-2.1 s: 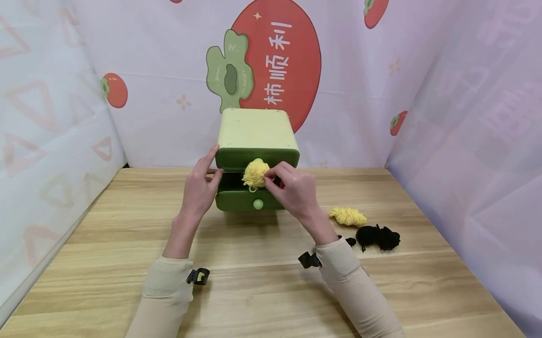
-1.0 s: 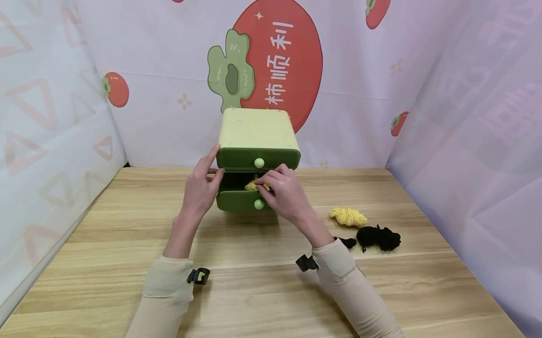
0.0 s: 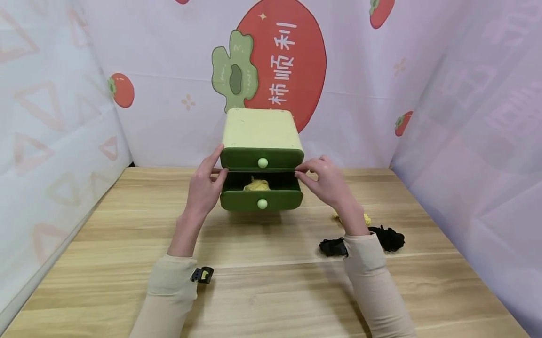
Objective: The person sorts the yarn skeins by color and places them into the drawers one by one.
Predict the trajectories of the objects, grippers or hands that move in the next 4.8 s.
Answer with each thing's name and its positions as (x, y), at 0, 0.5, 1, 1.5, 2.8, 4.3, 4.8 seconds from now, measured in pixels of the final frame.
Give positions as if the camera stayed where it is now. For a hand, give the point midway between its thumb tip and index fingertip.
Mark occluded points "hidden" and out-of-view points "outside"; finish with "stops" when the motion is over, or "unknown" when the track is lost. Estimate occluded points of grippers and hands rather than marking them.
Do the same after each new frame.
yellow yarn skein: (365, 219) (365, 219) (365, 219) (365, 219) (351, 217) (331, 192) (320, 183)
right hand: (296, 175) (322, 179) (328, 190) (339, 202) (347, 216) (335, 195) (325, 189)

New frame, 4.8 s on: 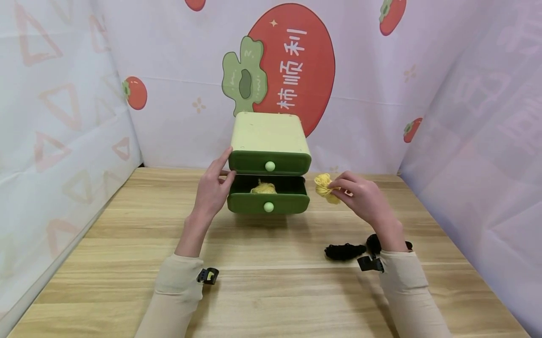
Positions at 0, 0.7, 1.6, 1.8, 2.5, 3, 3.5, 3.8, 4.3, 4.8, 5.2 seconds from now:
yellow yarn skein: (327, 188) (308, 183) (295, 187) (293, 187) (288, 184) (288, 184) (288, 184) hidden hidden hidden hidden
green drawer with round knob: (268, 203) (268, 203) (268, 203) (268, 203) (268, 203) (269, 201) (269, 192) (269, 189) stops
right hand: (332, 193) (313, 189) (295, 200) (294, 201) (279, 206) (268, 208) (267, 198) (267, 195) (268, 191) (267, 205) (266, 208)

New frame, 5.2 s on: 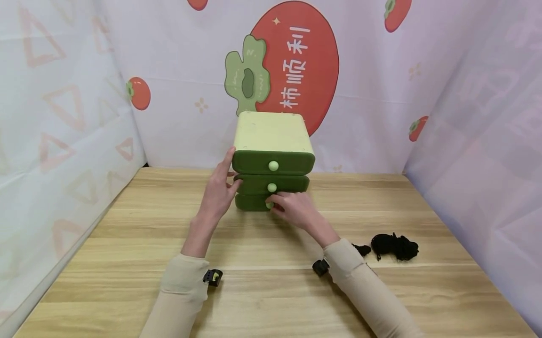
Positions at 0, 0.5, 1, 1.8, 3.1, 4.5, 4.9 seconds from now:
slim black yarn skein: (362, 250) (362, 250) (362, 250) (362, 250) (362, 250) (351, 253) (349, 250)
green drawer with round knob: (270, 203) (270, 203) (269, 211) (271, 228) stops
right hand: (269, 208) (268, 206) (268, 217) (272, 236) (310, 234) (342, 255) (340, 252)

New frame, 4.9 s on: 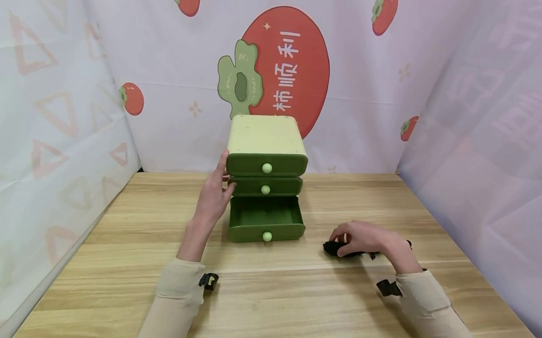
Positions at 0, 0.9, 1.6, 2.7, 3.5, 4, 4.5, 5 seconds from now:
slim black yarn skein: (340, 249) (327, 236) (316, 223) (253, 216) (250, 223) stops
right hand: (335, 251) (322, 240) (309, 226) (246, 218) (260, 216) (278, 215) (309, 214) (336, 220)

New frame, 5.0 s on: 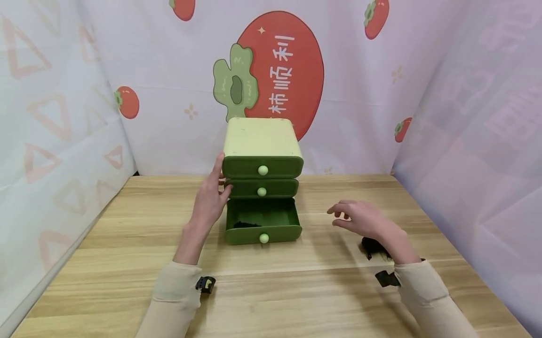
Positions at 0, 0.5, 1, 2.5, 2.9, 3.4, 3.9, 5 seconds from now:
thick black yarn skein: (374, 247) (374, 247) (378, 244) (358, 240) (342, 226) (325, 220) (298, 213) (273, 219)
right hand: (332, 221) (363, 232) (377, 243) (357, 238) (341, 226) (322, 219) (296, 210) (276, 217)

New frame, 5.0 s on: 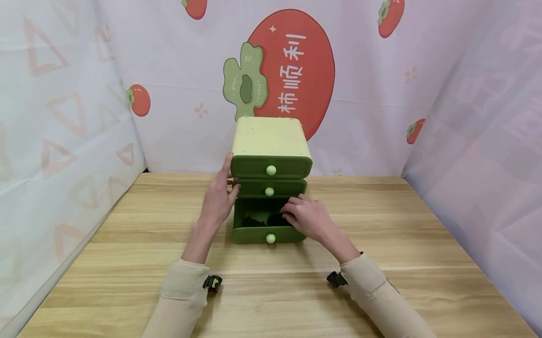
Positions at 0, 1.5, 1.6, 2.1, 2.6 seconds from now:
green drawer with round knob: (270, 234) (270, 232) (270, 230) (270, 221) (269, 211)
right hand: (283, 217) (271, 239) (270, 237) (269, 228) (268, 218)

